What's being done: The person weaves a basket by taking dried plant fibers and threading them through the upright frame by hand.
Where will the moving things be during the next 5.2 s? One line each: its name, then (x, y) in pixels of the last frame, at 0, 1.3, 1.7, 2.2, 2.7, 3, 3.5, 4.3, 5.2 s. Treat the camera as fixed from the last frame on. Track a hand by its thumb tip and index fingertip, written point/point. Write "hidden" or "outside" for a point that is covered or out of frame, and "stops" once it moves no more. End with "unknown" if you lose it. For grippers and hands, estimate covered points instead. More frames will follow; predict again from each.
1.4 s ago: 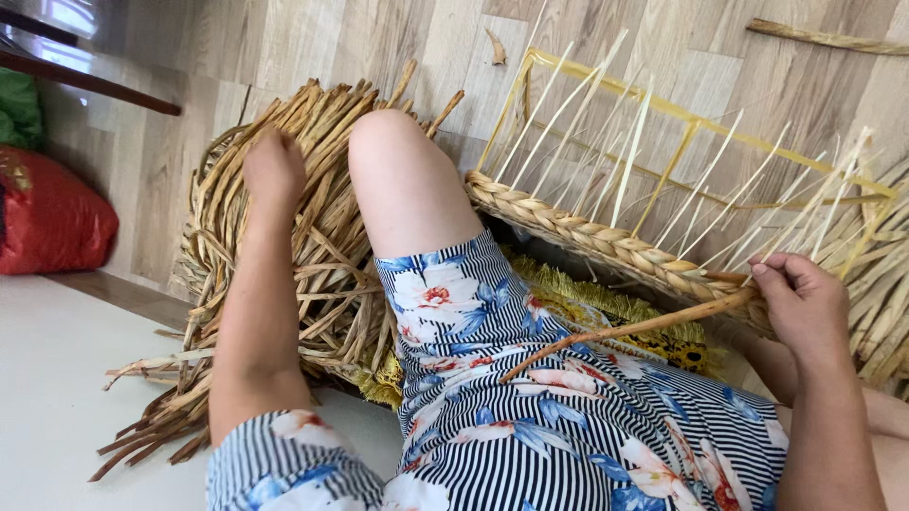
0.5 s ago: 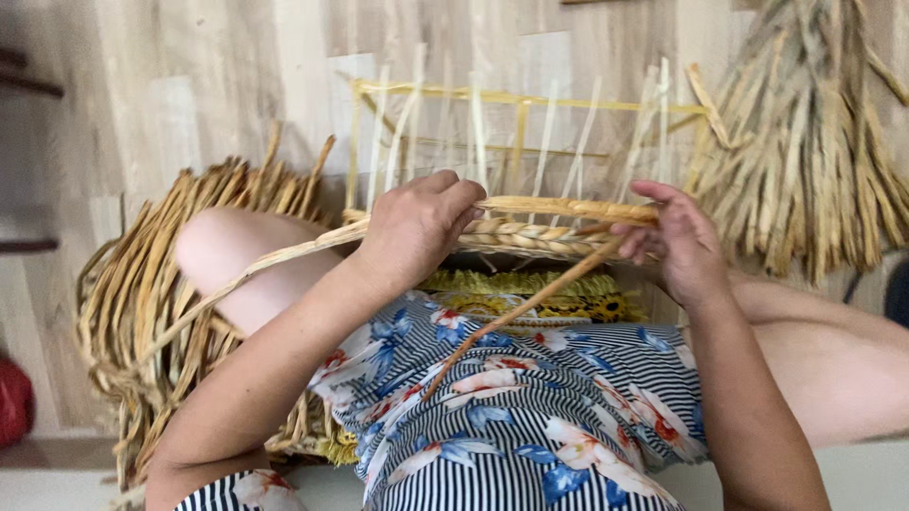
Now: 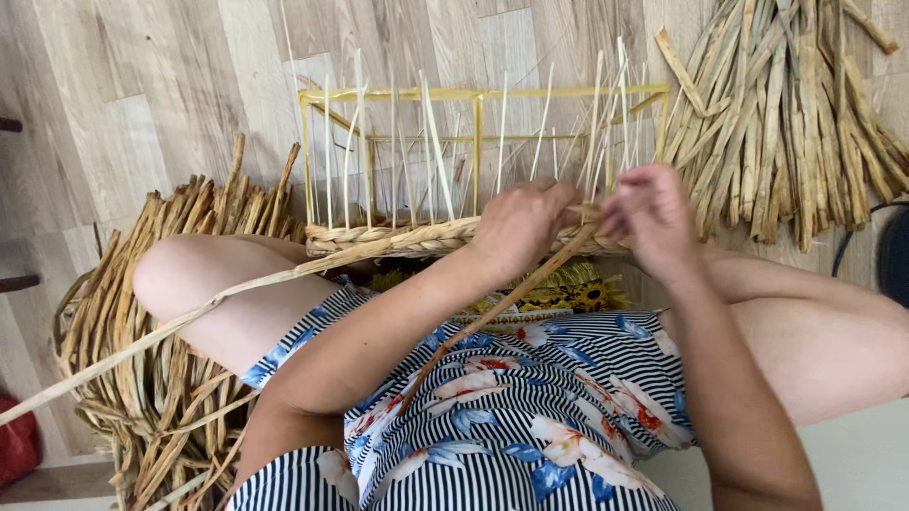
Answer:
orange-brown dried fiber strand: (497, 309) (379, 275) (417, 264) (479, 248) (561, 225) (376, 212) (376, 212) (376, 212) hidden
long tan dried fiber strand: (291, 273) (301, 287) (368, 231) (213, 415) (307, 296) (350, 241) (385, 168) (353, 181) (333, 260)
left hand: (575, 212)/(567, 203) (548, 232)/(538, 217) (521, 226)/(512, 216) (557, 205)/(556, 215) (535, 241)/(513, 221) (515, 218)/(510, 207) (495, 238)/(509, 231) (529, 232)/(536, 234) (488, 220)/(481, 202)
right hand: (624, 186)/(620, 178) (578, 207)/(580, 208) (556, 212)/(563, 209) (574, 206)/(570, 204) (559, 204)/(549, 204) (555, 205)/(554, 207) (539, 217)/(540, 223) (531, 217)/(537, 225) (523, 206)/(533, 202)

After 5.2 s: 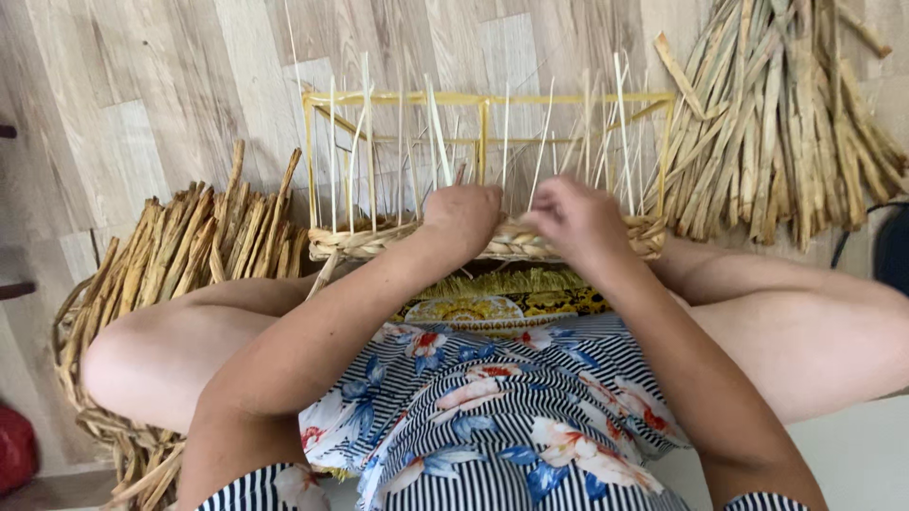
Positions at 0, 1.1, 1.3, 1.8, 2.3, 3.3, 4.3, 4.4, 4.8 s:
partly woven basket on yellow frame: (486, 177) (488, 175) (491, 176) (486, 177) (484, 174) (491, 178) (501, 175) (505, 176) (526, 169)
orange-brown dried fiber strand: hidden hidden (516, 248) (364, 223) (370, 217) (380, 205) (458, 154) (452, 209) (462, 220)
long tan dried fiber strand: (334, 263) (114, 466) (138, 475) (490, 219) (405, 219) (488, 222) (400, 340) stops
left hand: (490, 222)/(482, 205) (527, 237)/(532, 227) (498, 227)/(489, 217) (465, 220)/(452, 217) (498, 204)/(503, 206) (456, 214)/(455, 207) (481, 194)/(484, 193) (478, 226)/(486, 229) (100, 256)/(97, 253)
right hand: (526, 209)/(536, 205) (529, 220)/(529, 223) (522, 215)/(518, 215) (518, 202)/(528, 197) (515, 219)/(521, 222) (513, 200)/(519, 209) (502, 206)/(497, 212) (498, 200)/(507, 200) (516, 197)/(517, 190)

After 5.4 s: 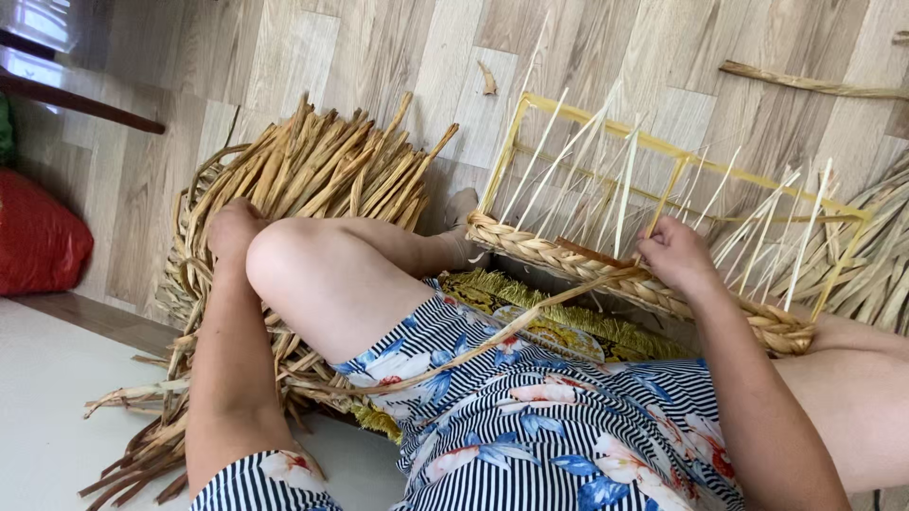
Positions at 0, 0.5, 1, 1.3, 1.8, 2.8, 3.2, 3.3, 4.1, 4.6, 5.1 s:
partly woven basket on yellow frame: (665, 227) (660, 225) (663, 223) (664, 226) (662, 223) (686, 222) (686, 222) (686, 222) (642, 220) stops
orange-brown dried fiber strand: (604, 258) (583, 233) (592, 234) (594, 235) (594, 234) (649, 205) (649, 205) (649, 205) (649, 205) (649, 205) hidden
long tan dried fiber strand: (504, 334) (504, 334) (504, 334) (504, 334) (504, 334) (504, 334) (504, 334) (504, 334) hidden hidden (482, 329)
wide pale dried fiber strand: hidden hidden hidden hidden hidden (526, 202) (444, 210) (461, 214) (418, 255) (400, 258) (429, 239)
left hand: (273, 225)/(255, 219) (272, 207)/(262, 186) (286, 229)/(274, 213) (294, 199)/(287, 202) (293, 217)/(298, 195) (424, 206)/(432, 189) (589, 237)/(586, 200) (653, 231)/(651, 213) (597, 244)/(598, 239) (602, 252)/(596, 246) (592, 267)/(587, 241)
right hand: (641, 243)/(645, 243) (642, 238)/(642, 238) (645, 237)/(651, 225) (649, 241)/(657, 229) (651, 242)/(658, 229) (651, 208)/(643, 192) (658, 223)/(654, 217) (651, 238)/(652, 224) (629, 260)/(624, 262) (617, 264)/(626, 262) (618, 271)/(622, 273)

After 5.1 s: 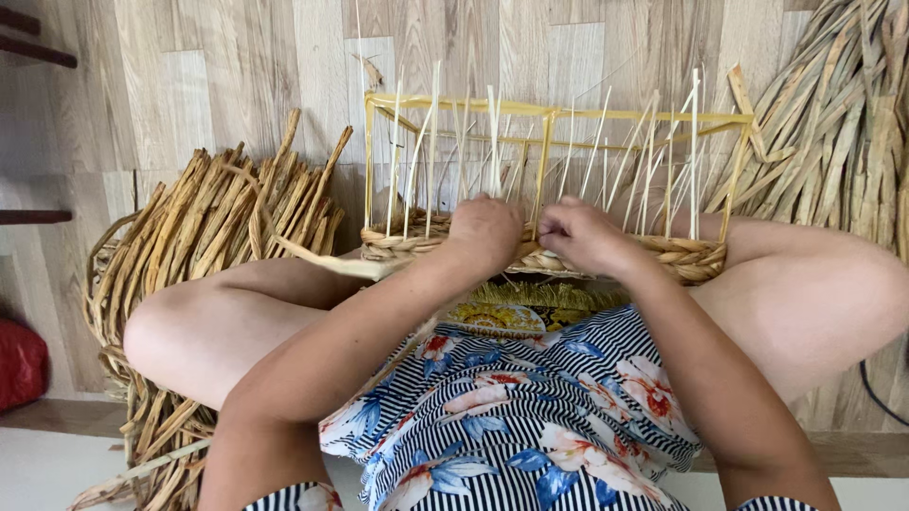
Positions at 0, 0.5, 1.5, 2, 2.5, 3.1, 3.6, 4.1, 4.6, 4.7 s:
long tan dried fiber strand: (409, 345) (331, 414) (463, 113) (406, 150) (356, 263) (363, 267) (369, 271) (467, 265) hidden hidden
wide pale dried fiber strand: (338, 264) (351, 269) (307, 275) (451, 364) (459, 310) (344, 228) (428, 164) (416, 184) (366, 205) (369, 235)
left hand: (513, 246)/(503, 219) (503, 244)/(503, 223) (502, 232)/(493, 231) (528, 256)/(530, 261) (483, 248)/(468, 239) (457, 228)/(443, 222) (479, 266)/(475, 241) (492, 202)/(500, 206) (523, 243)/(525, 244) (513, 231)/(501, 222)
right hand: (540, 242)/(546, 242) (537, 229)/(540, 228) (527, 218)/(530, 222) (516, 223)/(518, 229) (524, 214)/(514, 213) (496, 220)/(506, 216) (506, 219)/(514, 219) (518, 226)/(521, 219) (502, 217)/(502, 219) (501, 225)/(496, 224)

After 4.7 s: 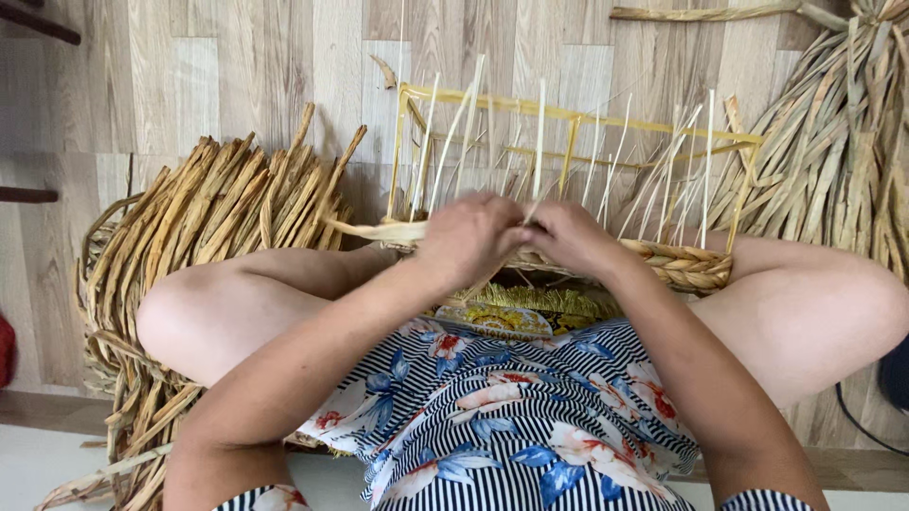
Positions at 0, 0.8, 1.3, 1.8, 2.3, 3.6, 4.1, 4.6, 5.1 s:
partly woven basket on yellow frame: (568, 192) (572, 194) (582, 187) (573, 194) (576, 190) (576, 191) (579, 193) (590, 192) (597, 190)
long tan dried fiber strand: hidden hidden (435, 191) (409, 186) (353, 222) (451, 255) (454, 267) (386, 215) (291, 143)
wide pale dried fiber strand: (386, 231) (376, 242) (399, 233) (445, 269) (470, 293) (416, 179) (341, 248) (353, 221) (360, 218)
left hand: (529, 237)/(517, 228) (478, 233)/(475, 223) (362, 195)/(372, 173) (512, 224)/(497, 223) (476, 234)/(478, 223) (479, 206)/(482, 226) (444, 236)/(445, 224) (464, 226)/(464, 221) (455, 226)/(448, 212)
right hand: (516, 231)/(510, 230) (521, 205)/(516, 207) (501, 229)/(503, 228) (515, 240)/(523, 240) (499, 232)/(493, 228) (499, 225)/(503, 225) (491, 220)/(481, 218) (502, 207)/(506, 209) (482, 225)/(484, 227)

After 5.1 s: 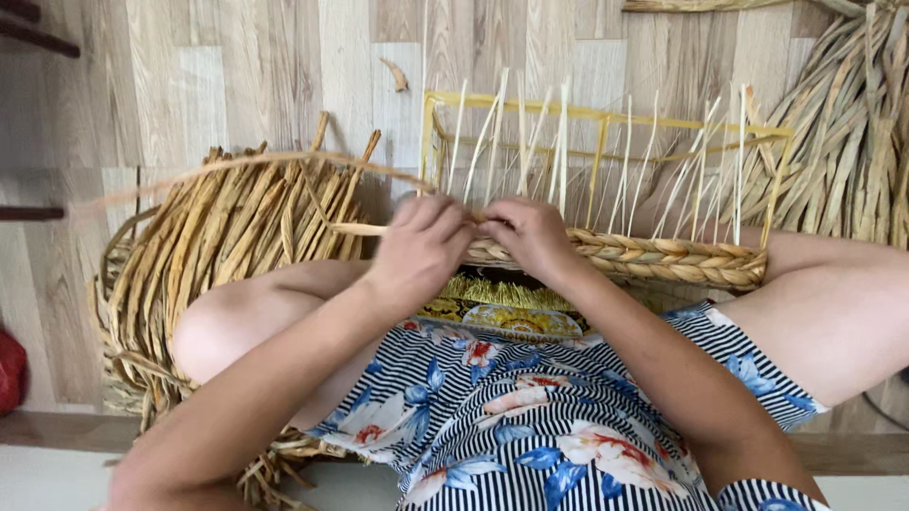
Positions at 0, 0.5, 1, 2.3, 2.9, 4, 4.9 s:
long tan dried fiber strand: (291, 158) (369, 214) (323, 245) (449, 253) (453, 254) hidden hidden
wide pale dried fiber strand: (361, 229) (344, 284) (448, 271) (398, 192) (334, 226) (375, 236) (408, 282)
left hand: (457, 233)/(450, 219) (469, 233)/(485, 243) (444, 232)/(443, 224) (450, 217)/(457, 231) (430, 251)/(422, 225) (345, 231)/(340, 218) (430, 228)/(415, 223)
right hand: (483, 230)/(485, 232) (477, 224)/(472, 224) (477, 224)/(470, 221) (470, 222)/(475, 222) (460, 219)/(452, 217) (444, 234)/(453, 238) (447, 230)/(449, 236)

